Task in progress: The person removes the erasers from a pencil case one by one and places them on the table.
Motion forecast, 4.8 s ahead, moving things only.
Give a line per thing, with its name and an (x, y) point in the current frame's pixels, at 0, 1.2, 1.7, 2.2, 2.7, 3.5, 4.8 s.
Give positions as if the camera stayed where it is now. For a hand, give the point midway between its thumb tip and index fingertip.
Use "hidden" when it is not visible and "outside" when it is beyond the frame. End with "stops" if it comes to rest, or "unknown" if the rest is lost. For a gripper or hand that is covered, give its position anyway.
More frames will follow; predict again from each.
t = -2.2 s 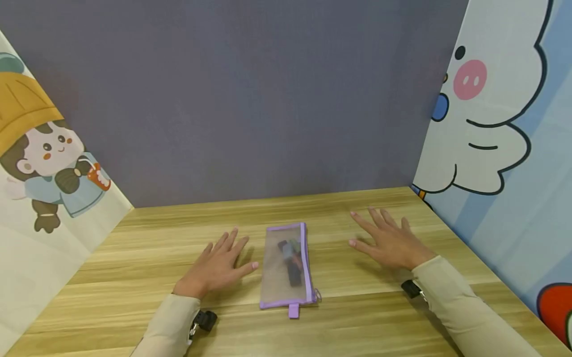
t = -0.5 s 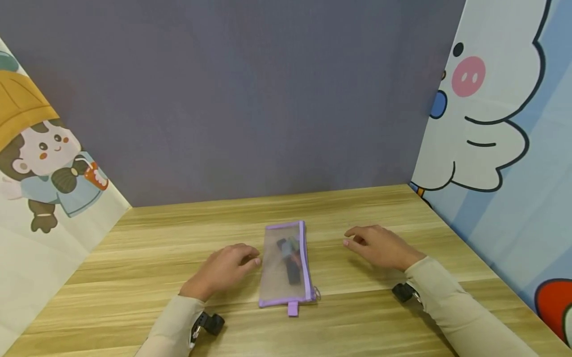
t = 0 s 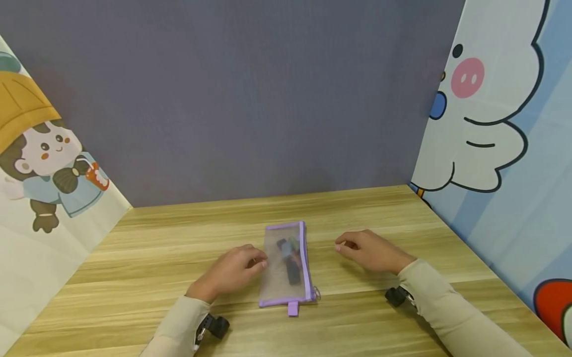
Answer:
left hand: (268, 264) (279, 274) (288, 283) (294, 290) (296, 296) (296, 305) (301, 311)
right hand: (339, 248) (318, 266) (313, 278) (314, 286) (313, 289) (315, 300) (319, 304)

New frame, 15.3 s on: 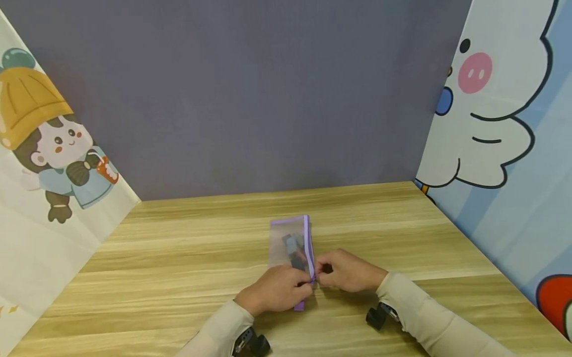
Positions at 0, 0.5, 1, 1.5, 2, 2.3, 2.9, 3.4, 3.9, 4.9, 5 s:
right hand: (322, 284) (324, 280) (322, 278) (321, 280) (319, 280) (319, 279) (319, 277) (320, 275) (321, 275) stops

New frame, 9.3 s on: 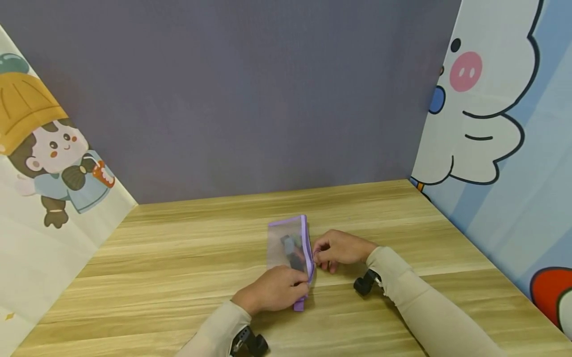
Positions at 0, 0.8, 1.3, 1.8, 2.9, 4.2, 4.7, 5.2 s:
right hand: (318, 264) (318, 260) (318, 255) (317, 256) (318, 256) (317, 250) stops

